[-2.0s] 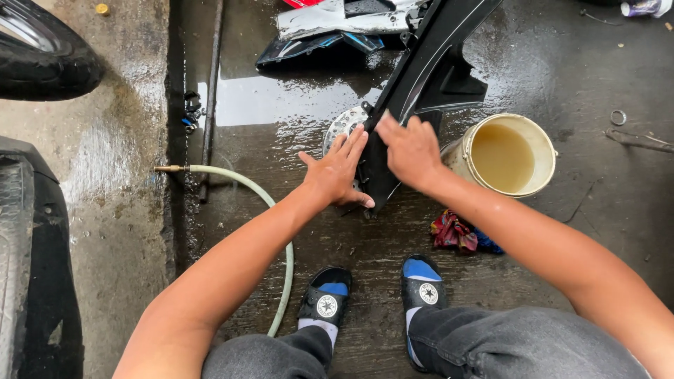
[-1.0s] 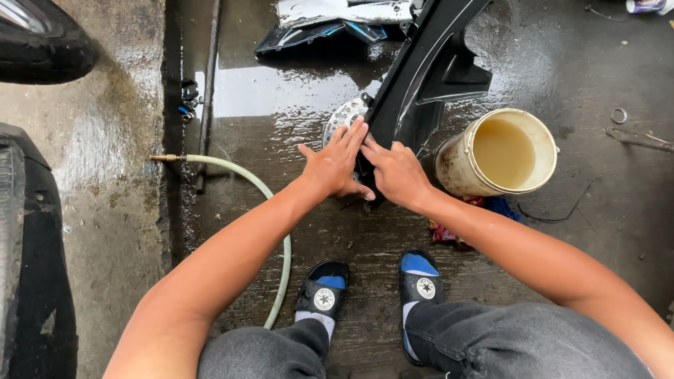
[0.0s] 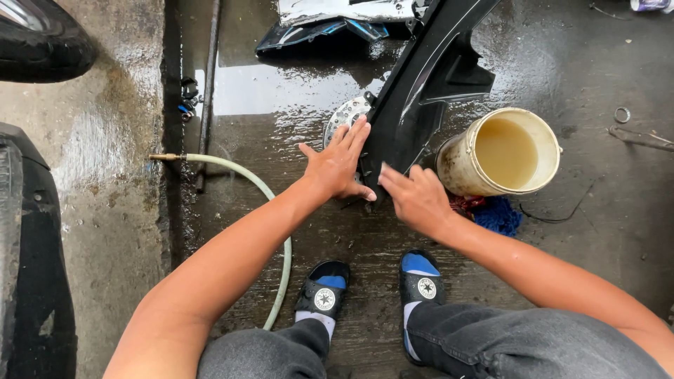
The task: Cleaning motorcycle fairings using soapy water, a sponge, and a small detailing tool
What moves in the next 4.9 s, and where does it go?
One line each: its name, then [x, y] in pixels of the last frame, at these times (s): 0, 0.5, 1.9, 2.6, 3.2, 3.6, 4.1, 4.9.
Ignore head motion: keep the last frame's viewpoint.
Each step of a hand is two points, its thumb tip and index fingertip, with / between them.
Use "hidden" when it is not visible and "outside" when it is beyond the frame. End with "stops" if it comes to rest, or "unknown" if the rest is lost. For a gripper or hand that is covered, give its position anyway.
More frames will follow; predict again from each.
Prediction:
red and beige folded sandpaper: [383, 168] [383, 158] [513, 139] [447, 126] [379, 136] [373, 160] [378, 156] [377, 189]
left hand: [374, 197]/[367, 128] [375, 196]/[367, 128] [368, 199]/[372, 140] [369, 198]/[375, 147] [373, 196]/[362, 128] stops
right hand: [397, 188]/[379, 172] [398, 176]/[381, 162] [514, 147]/[509, 135] [446, 126]/[420, 129] [393, 130]/[385, 133] [387, 167]/[372, 164] [395, 163]/[379, 160] [393, 196]/[377, 194]

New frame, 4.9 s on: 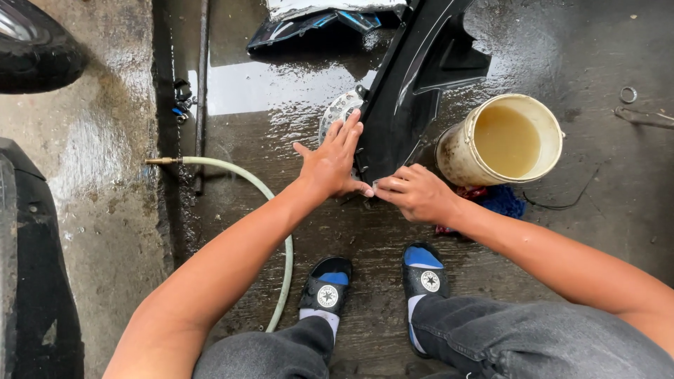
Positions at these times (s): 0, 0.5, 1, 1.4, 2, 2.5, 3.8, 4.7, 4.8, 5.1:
red and beige folded sandpaper: [376, 185] [379, 183] [383, 158] [372, 142] [372, 114] [383, 95] [384, 101] [386, 175] [386, 163] [386, 165]
right hand: [392, 193]/[377, 191] [400, 187]/[379, 184] [400, 167]/[385, 159] [390, 150]/[374, 140] [385, 123]/[372, 113] [393, 110]/[383, 99] [391, 107]/[387, 104] [400, 178]/[390, 177] [402, 166]/[387, 162] [408, 170]/[384, 168]

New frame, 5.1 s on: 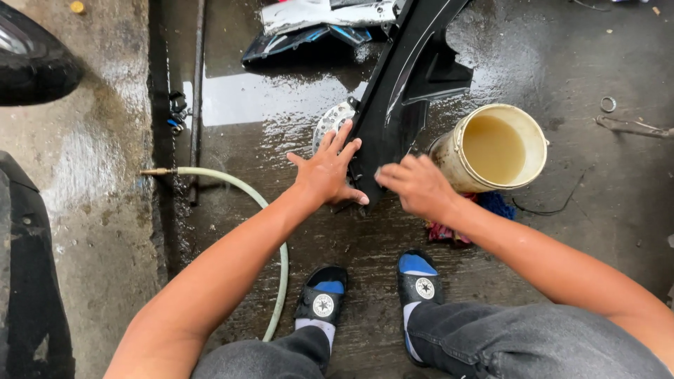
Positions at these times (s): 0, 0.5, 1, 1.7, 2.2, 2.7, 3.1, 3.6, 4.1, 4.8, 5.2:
red and beige folded sandpaper: [378, 174] [380, 151] [386, 138] [382, 138] [380, 150] [383, 154] [381, 157] [375, 177] [375, 183] [372, 204] [369, 208]
right hand: [399, 178]/[375, 177] [399, 162]/[380, 152] [404, 151]/[385, 139] [399, 145]/[382, 135] [396, 156]/[381, 147] [397, 163]/[380, 158] [398, 161]/[377, 159] [391, 188]/[370, 180] [390, 195]/[369, 185] [389, 210]/[371, 206] [383, 214]/[367, 212]

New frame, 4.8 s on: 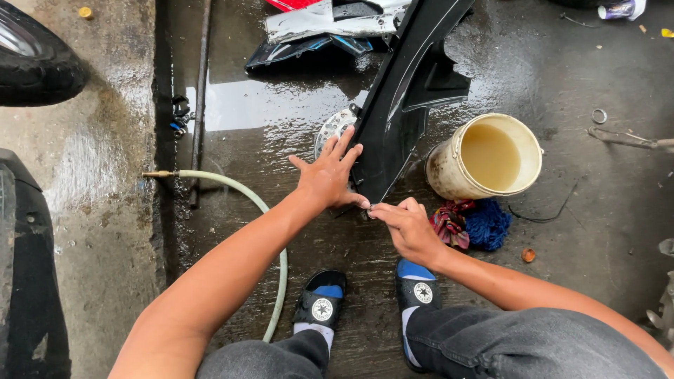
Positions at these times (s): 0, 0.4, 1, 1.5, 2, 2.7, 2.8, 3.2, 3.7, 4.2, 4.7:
right hand: [387, 218]/[370, 214] [381, 223]/[366, 220] [379, 223]/[371, 220] [373, 217]/[370, 214] [374, 215]/[370, 214] [375, 217]/[370, 216] [370, 220]/[366, 219] [374, 215]/[367, 217] [370, 217]/[365, 220] [376, 216]/[371, 216] [374, 222]/[369, 220]

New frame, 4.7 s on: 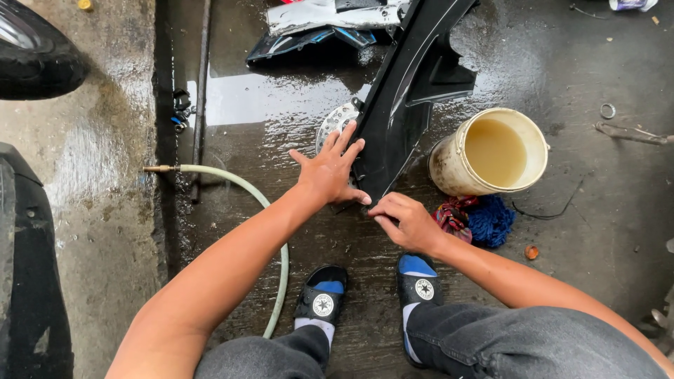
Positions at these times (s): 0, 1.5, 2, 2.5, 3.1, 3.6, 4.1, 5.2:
red and beige folded sandpaper: [371, 213] [400, 140] [403, 164] [378, 153] [387, 171] [380, 155] [397, 166] [392, 128]
right hand: [377, 218]/[371, 216] [406, 153]/[407, 144] [410, 170]/[403, 153] [384, 155]/[385, 154] [389, 199]/[373, 178] [384, 186]/[369, 160] [390, 207]/[373, 172] [381, 168]/[365, 136]

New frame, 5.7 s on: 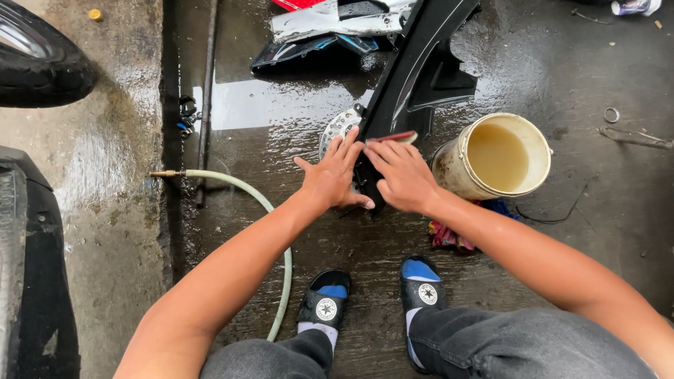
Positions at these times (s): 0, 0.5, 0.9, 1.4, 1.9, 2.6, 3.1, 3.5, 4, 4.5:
red and beige folded sandpaper: [393, 138] [397, 137] [398, 135] [397, 147] [395, 152] [390, 158] [398, 143] [402, 149] [403, 164] [409, 161]
right hand: [385, 178]/[367, 148] [388, 178]/[369, 147] [391, 173]/[371, 143] [389, 184]/[369, 153] [384, 190]/[367, 158] [377, 193]/[363, 165] [388, 178]/[370, 145] [393, 184]/[374, 155] [396, 198]/[375, 169] [399, 192]/[382, 165]

